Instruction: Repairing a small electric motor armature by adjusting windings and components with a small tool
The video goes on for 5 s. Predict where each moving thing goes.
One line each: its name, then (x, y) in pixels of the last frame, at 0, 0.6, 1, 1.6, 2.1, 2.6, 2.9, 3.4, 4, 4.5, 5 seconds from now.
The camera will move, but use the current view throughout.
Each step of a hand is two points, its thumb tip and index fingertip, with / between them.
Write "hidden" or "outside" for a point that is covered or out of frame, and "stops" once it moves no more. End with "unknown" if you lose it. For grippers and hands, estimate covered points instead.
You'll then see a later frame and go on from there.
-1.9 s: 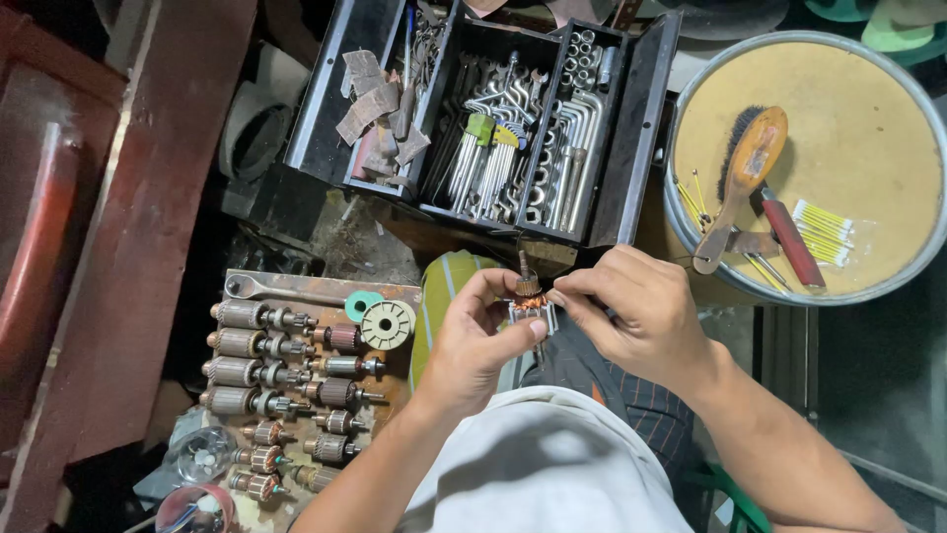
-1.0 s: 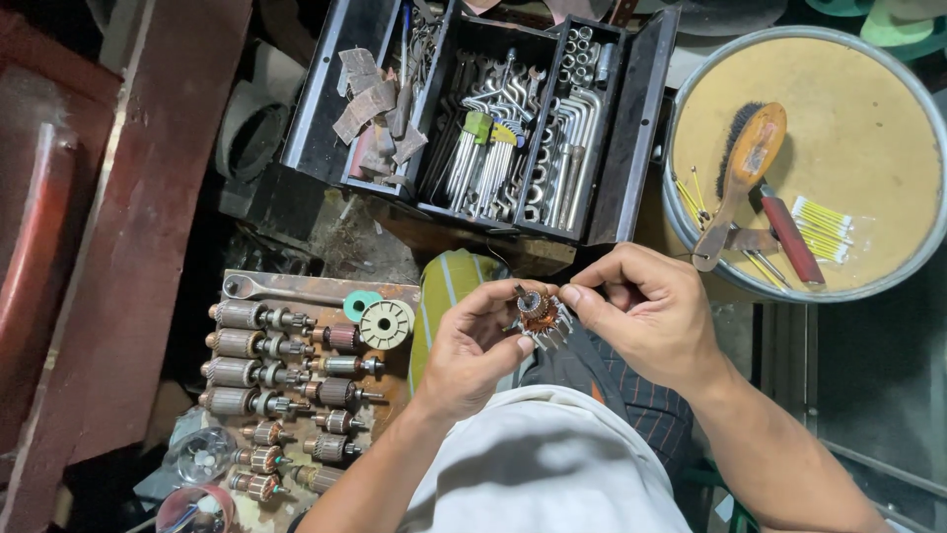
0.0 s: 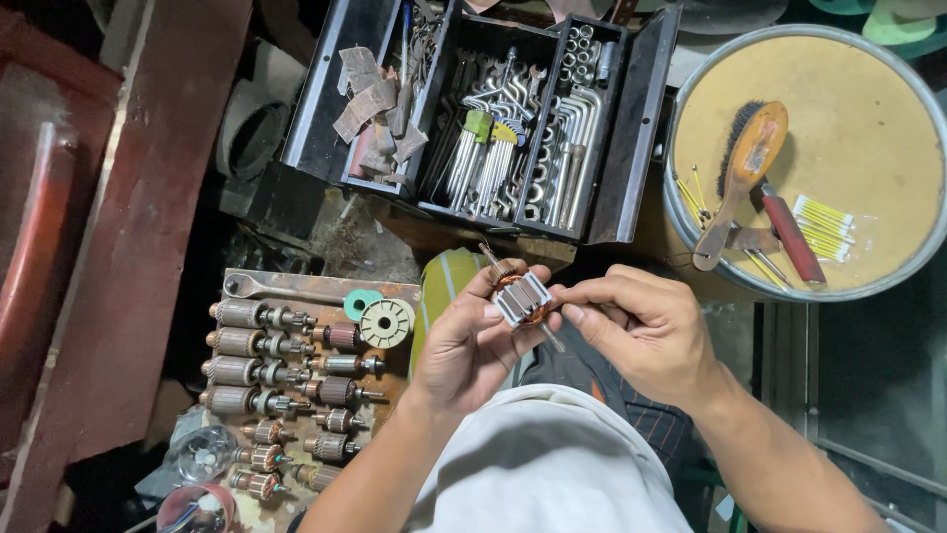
small motor armature with copper windings: (521, 299) (518, 291) (518, 295) (526, 307) (530, 309) (537, 314) (539, 315) (534, 318) (523, 296) stops
thin copper winding wire: (558, 303) (552, 311) (536, 314) (546, 291) (549, 287) (556, 285) (559, 286) (559, 293) (555, 305) (554, 314) (543, 321)
left hand: (498, 311)/(518, 265) (498, 307)/(518, 265) (503, 290)/(504, 277) (527, 300)/(515, 290) (538, 318)/(523, 289) (534, 337)/(527, 287) (531, 340)/(530, 285) (521, 337)/(528, 284) (500, 310)/(524, 267) (500, 308)/(525, 267) (501, 294)/(507, 277)
right hand: (570, 307)/(558, 300) (563, 312)/(557, 311) (556, 312)/(542, 315) (557, 290)/(554, 294) (556, 284)/(550, 289) (563, 285)/(564, 283) (566, 287)/(567, 285) (568, 294)/(569, 292) (567, 311)/(562, 304) (563, 317)/(557, 316) (556, 319)/(542, 320)

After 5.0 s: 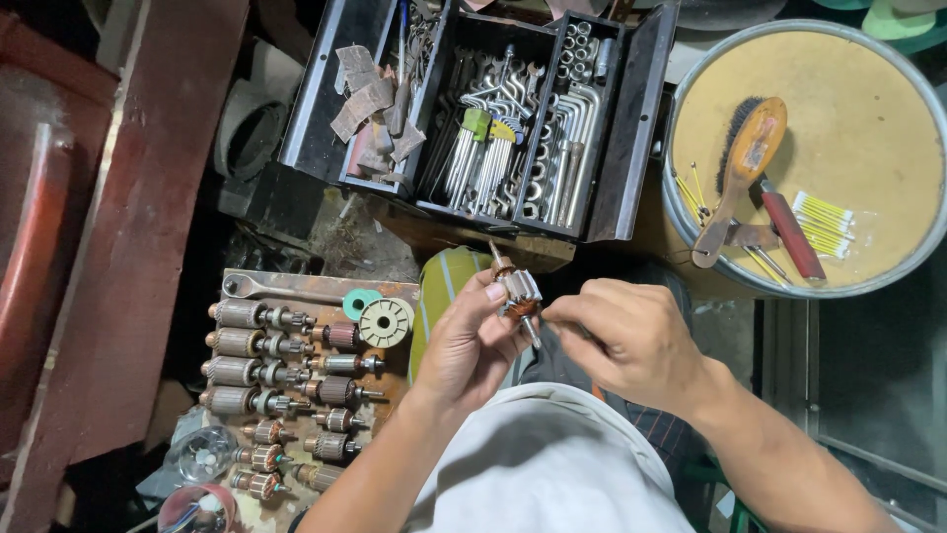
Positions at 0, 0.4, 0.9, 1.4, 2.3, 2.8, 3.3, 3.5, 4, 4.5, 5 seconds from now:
small motor armature with copper windings: (518, 293) (524, 303) (527, 306) (531, 310) (535, 316) (520, 301) (517, 286) (516, 286) (522, 299) (528, 306) (533, 312)
thin copper winding wire: (543, 318) (543, 299) (544, 289) (550, 286) (561, 285) (554, 302) (553, 311) (546, 314) (542, 302) (544, 292) (551, 286)
left hand: (500, 291)/(506, 274) (524, 295)/(513, 286) (530, 304)/(519, 285) (543, 329)/(525, 285) (523, 337)/(528, 284) (496, 315)/(519, 269) (496, 300)/(514, 263) (499, 289)/(501, 266) (519, 293)/(505, 279) (530, 303)/(511, 287) (541, 326)/(524, 286)
right hand: (556, 317)/(542, 318) (554, 295)/(545, 297) (552, 286)/(547, 289) (556, 284)/(554, 285) (570, 288)/(572, 284) (564, 306)/(556, 304) (564, 314)/(556, 312) (559, 314)/(547, 313) (557, 299)/(546, 303) (556, 289)/(549, 294) (558, 286)/(554, 287)

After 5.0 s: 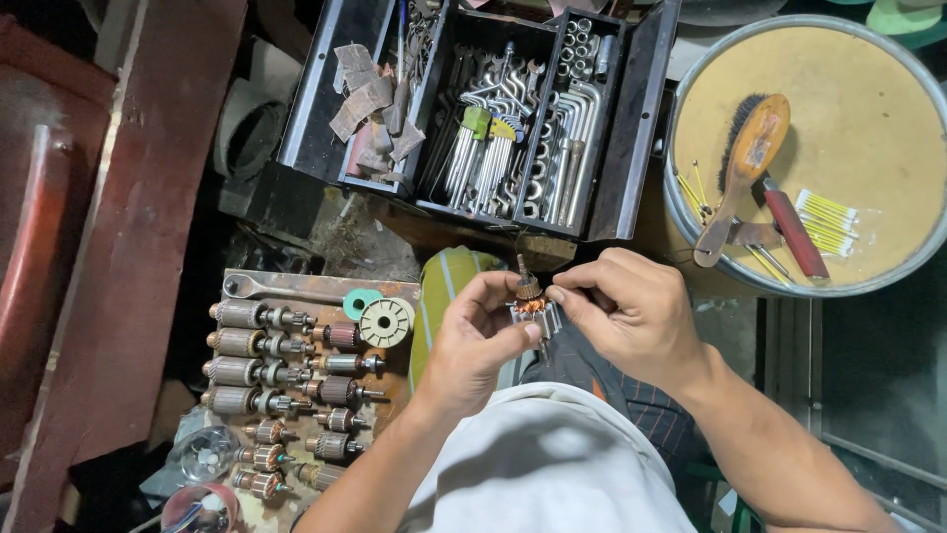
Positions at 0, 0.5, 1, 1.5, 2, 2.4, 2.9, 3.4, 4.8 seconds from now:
small motor armature with copper windings: (533, 311) (539, 315) (533, 315) (520, 294) (517, 289) (518, 295) (523, 304) (528, 308) (533, 319)
thin copper winding wire: (550, 286) (558, 280) (560, 291) (556, 309) (548, 317) (536, 314) (539, 294) (543, 287) (556, 294)
left hand: (541, 326)/(524, 285) (535, 336)/(532, 285) (516, 335)/(520, 282) (497, 312)/(520, 266) (495, 299)/(510, 266) (504, 293)/(503, 276) (523, 296)/(509, 285) (536, 316)/(520, 288) (522, 341)/(523, 284)
right hand: (557, 285)/(553, 286) (568, 282)/(567, 282) (569, 293)/(570, 291) (566, 312)/(560, 312) (561, 315)/(550, 318) (551, 310)/(540, 313) (551, 290)/(543, 295) (552, 283)/(549, 287) (563, 298)/(567, 295)

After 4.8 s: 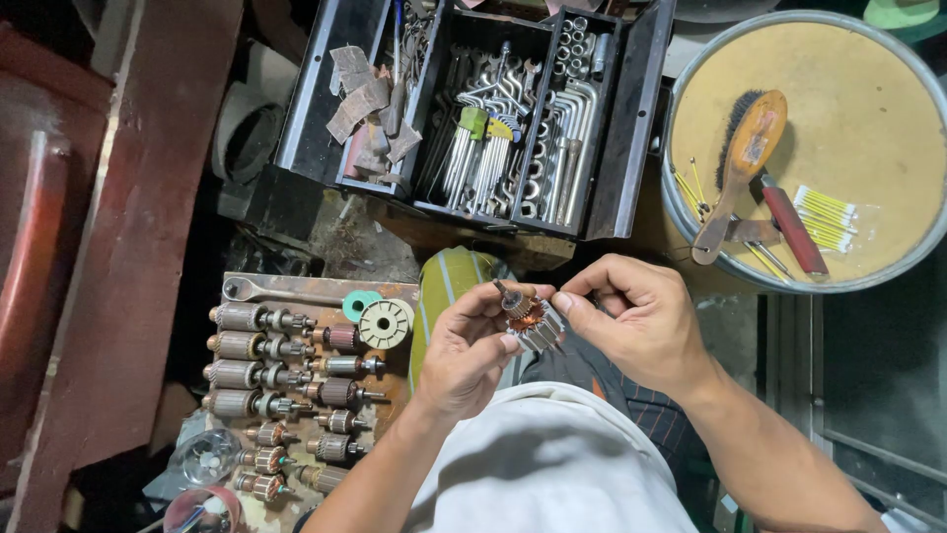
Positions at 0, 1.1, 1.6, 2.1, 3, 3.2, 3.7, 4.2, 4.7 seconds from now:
small motor armature with copper windings: (531, 320) (518, 291) (517, 299) (522, 307) (536, 315) (535, 318) (527, 318) (511, 298) (515, 297)
thin copper winding wire: (553, 295) (549, 313) (536, 311) (540, 298) (555, 284) (556, 285) (558, 297) (551, 318) (543, 323)
left hand: (520, 341)/(520, 285) (496, 301)/(513, 267) (515, 294)/(503, 282) (523, 302)/(510, 289) (530, 337)/(527, 287) (527, 342)/(521, 295) (506, 337)/(515, 284) (487, 313)/(508, 266) (497, 303)/(498, 274)
right hand: (560, 298)/(565, 295) (562, 317)/(550, 316) (543, 311)/(543, 314) (548, 295)/(543, 298) (563, 284)/(568, 284) (565, 288)/(571, 286) (567, 301)/(567, 299) (561, 322)/(552, 320) (554, 321)/(540, 322)

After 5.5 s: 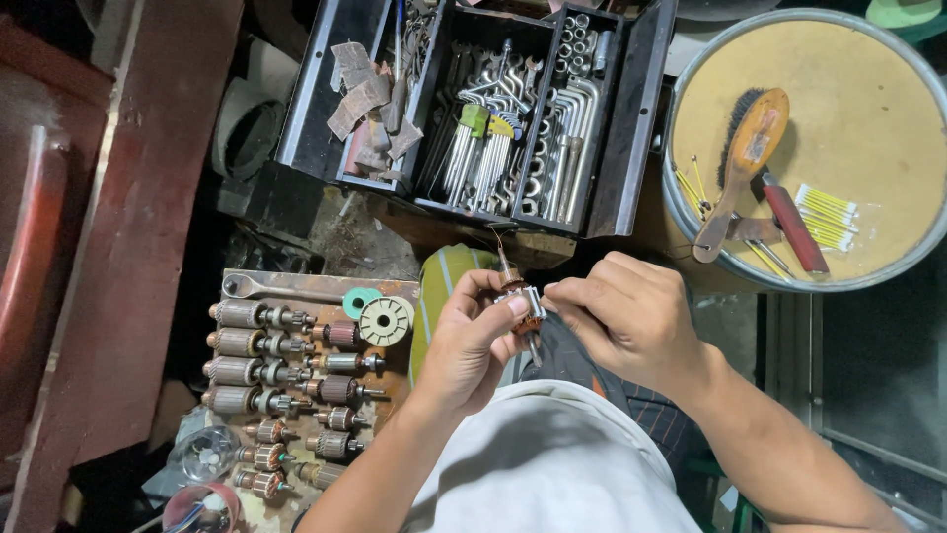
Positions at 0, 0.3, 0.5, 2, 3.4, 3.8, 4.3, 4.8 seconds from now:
thin copper winding wire: (543, 295) (544, 290) (548, 286) (552, 303) (532, 311) (538, 297) (542, 287) (550, 283)
left hand: (524, 300)/(505, 286) (531, 314)/(508, 286) (540, 328)/(516, 288) (494, 316)/(514, 269) (510, 294)/(499, 280) (523, 300)/(507, 285) (533, 320)/(511, 289) (530, 337)/(522, 289)
right hand: (554, 292)/(547, 297) (553, 283)/(549, 290) (553, 281)/(552, 287) (562, 307)/(553, 305) (545, 309)/(536, 315) (549, 294)/(545, 299) (548, 281)/(544, 287) (557, 284)/(561, 281)

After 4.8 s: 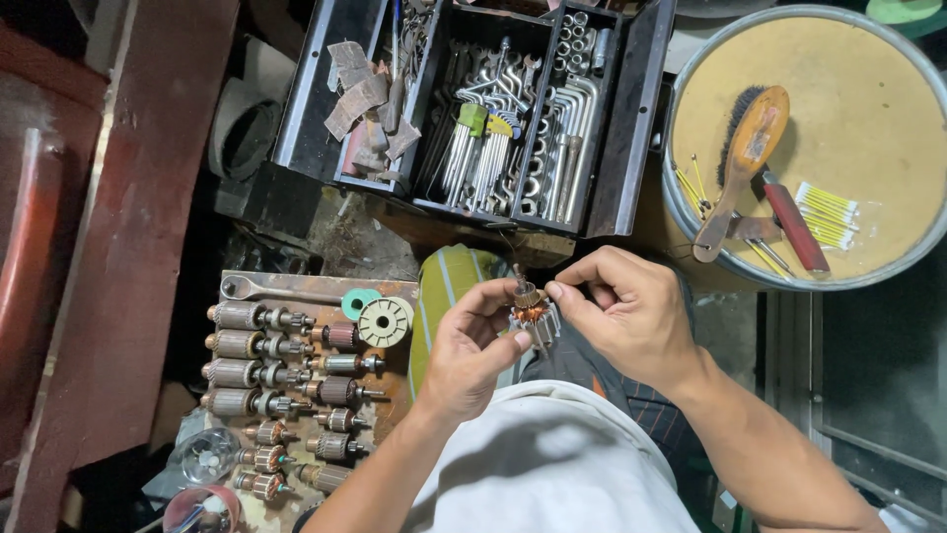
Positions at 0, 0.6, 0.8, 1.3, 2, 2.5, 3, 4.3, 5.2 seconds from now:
small motor armature with copper windings: (533, 314) (529, 316) (520, 311) (511, 293) (514, 291) (512, 299) (518, 304) (531, 315) (512, 299)
thin copper winding wire: (549, 283) (553, 290) (553, 299) (547, 312) (537, 315) (534, 298) (538, 291) (552, 284) (550, 303)
left hand: (530, 337)/(520, 289) (516, 339)/(517, 288) (499, 324)/(510, 277) (489, 308)/(511, 264) (498, 290)/(499, 272) (514, 292)/(498, 282) (523, 300)/(506, 285) (524, 336)/(524, 282) (490, 312)/(512, 265)
right hand: (556, 284)/(560, 281) (563, 294)/(565, 290) (559, 304)/(558, 300) (559, 316)/(550, 317) (546, 311)/(537, 314) (542, 294)/(540, 296) (544, 285)/(542, 289) (561, 285)/(566, 286) (561, 307)/(550, 303)

